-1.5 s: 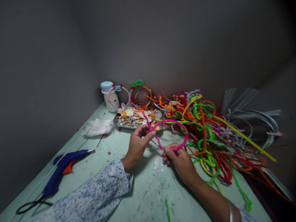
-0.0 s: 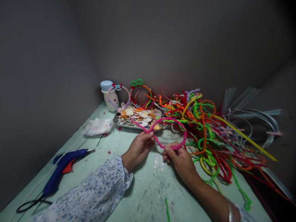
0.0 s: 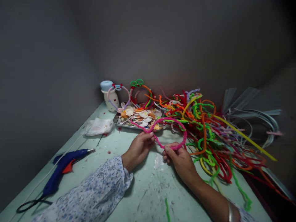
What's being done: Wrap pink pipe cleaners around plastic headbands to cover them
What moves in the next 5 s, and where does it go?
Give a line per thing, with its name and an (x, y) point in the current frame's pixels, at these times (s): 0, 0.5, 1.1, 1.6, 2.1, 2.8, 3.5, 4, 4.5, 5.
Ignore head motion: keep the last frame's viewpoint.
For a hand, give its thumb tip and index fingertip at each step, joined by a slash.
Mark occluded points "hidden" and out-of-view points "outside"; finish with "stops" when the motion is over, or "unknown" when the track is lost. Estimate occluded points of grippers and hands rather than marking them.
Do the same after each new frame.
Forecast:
left hand: (154, 134)/(155, 131) (152, 134)/(155, 132) (153, 137)/(153, 135) (151, 135)/(153, 135) (154, 140)/(155, 134) (164, 147)/(164, 147) (162, 146)/(162, 146) (161, 146)/(159, 147) (160, 148)/(158, 150) (160, 149)/(159, 150)

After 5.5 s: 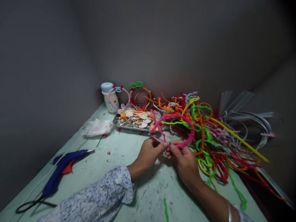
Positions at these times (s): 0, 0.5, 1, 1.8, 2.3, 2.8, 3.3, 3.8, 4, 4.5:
headband wrapped in pink pipe cleaner: (175, 129) (191, 123) (177, 126) (161, 144) (163, 147) (173, 132) (168, 132) (171, 134) (171, 134) (172, 138)
left hand: (169, 143)/(166, 147) (185, 137)/(182, 141) (176, 141)/(173, 146) (156, 142)/(156, 148) (158, 148)/(157, 156) (161, 148)/(157, 146) (164, 150)/(164, 148) (163, 149)/(163, 147) stops
right hand: (171, 144)/(170, 144) (191, 138)/(188, 138) (200, 125)/(181, 125) (172, 154)/(179, 135) (166, 151)/(162, 149) (172, 145)/(169, 144) (172, 145)/(168, 147) stops

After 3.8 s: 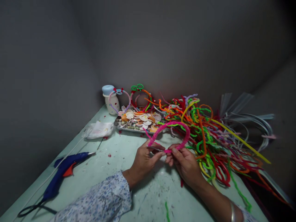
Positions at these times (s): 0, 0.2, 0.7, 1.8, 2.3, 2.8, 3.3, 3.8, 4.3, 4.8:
headband wrapped in pink pipe cleaner: (171, 136) (171, 137) (173, 141) (174, 149) (174, 149) (185, 134) (180, 137) (174, 135) (172, 137) (171, 137)
right hand: (173, 148)/(169, 149) (173, 149)/(169, 149) (172, 150)/(169, 149) (172, 151)/(167, 155) (171, 152)/(167, 154) (177, 146)/(174, 144) (172, 149)/(169, 147) (170, 149)/(167, 148) (167, 151)/(166, 150) (168, 151)/(166, 149)

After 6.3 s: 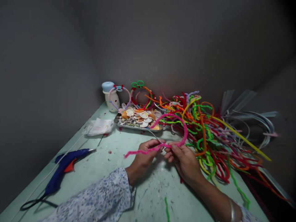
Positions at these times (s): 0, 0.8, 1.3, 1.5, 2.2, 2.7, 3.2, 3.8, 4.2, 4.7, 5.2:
headband wrapped in pink pipe cleaner: (171, 130) (168, 131) (169, 132) (169, 132) (171, 132) (171, 134) (170, 134) (169, 137) (167, 139) (169, 134) (169, 136)
left hand: (164, 146)/(166, 145) (165, 146)/(167, 147) (163, 145)/(164, 149) (163, 145)/(163, 150) (163, 145)/(164, 150) (162, 146)/(161, 151) (162, 147)/(161, 151) (161, 147)/(162, 149) (161, 147)/(161, 149) (150, 137)/(147, 135) (156, 135)/(156, 136)
right hand: (172, 145)/(169, 145) (172, 145)/(169, 147) (170, 146)/(168, 147) (170, 146)/(167, 147) (169, 147)/(168, 147) (168, 149)/(166, 149) (168, 149)/(166, 149) (168, 150)/(165, 150) (167, 151)/(165, 150) (169, 147)/(167, 147) (168, 149)/(165, 149)

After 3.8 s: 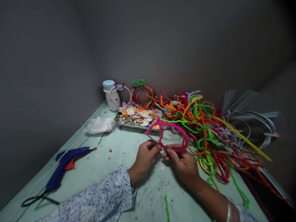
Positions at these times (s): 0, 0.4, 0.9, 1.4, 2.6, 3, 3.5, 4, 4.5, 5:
headband wrapped in pink pipe cleaner: (170, 136) (168, 138) (170, 133) (170, 135) (173, 131) (172, 130) (173, 130) (172, 134) (169, 137) (168, 140)
left hand: (162, 146)/(163, 148) (161, 146)/(162, 148) (151, 135)/(148, 133) (157, 134)/(157, 135) (151, 132)/(149, 131) (151, 132)/(149, 130) (155, 141)/(158, 136) (162, 144)/(162, 147) (159, 147)/(158, 149) (159, 147)/(157, 149)
right hand: (168, 149)/(165, 148) (168, 150)/(165, 149) (170, 146)/(168, 146) (168, 148)/(166, 148) (173, 143)/(170, 145) (172, 144)/(170, 147) (173, 144)/(171, 145) (170, 146)/(168, 147) (168, 150)/(166, 149) (168, 151)/(165, 150)

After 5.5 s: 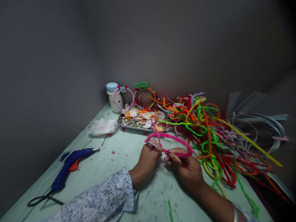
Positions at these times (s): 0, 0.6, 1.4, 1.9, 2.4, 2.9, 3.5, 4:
headband wrapped in pink pipe cleaner: (171, 144) (176, 134) (173, 133) (171, 132) (173, 131) (173, 131) (174, 132) (171, 133)
left hand: (161, 149)/(160, 153) (165, 155)/(169, 142) (172, 153)/(170, 151) (169, 148)/(166, 150) (171, 150)/(167, 148) (169, 147)/(167, 150) (166, 147)/(165, 150) (169, 148)/(170, 146)
right hand: (171, 155)/(168, 153) (175, 148)/(173, 150) (176, 148)/(175, 151) (176, 148)/(173, 150) (176, 147)/(173, 148) (175, 147)/(172, 147) (173, 147)/(170, 147) (178, 146)/(176, 148)

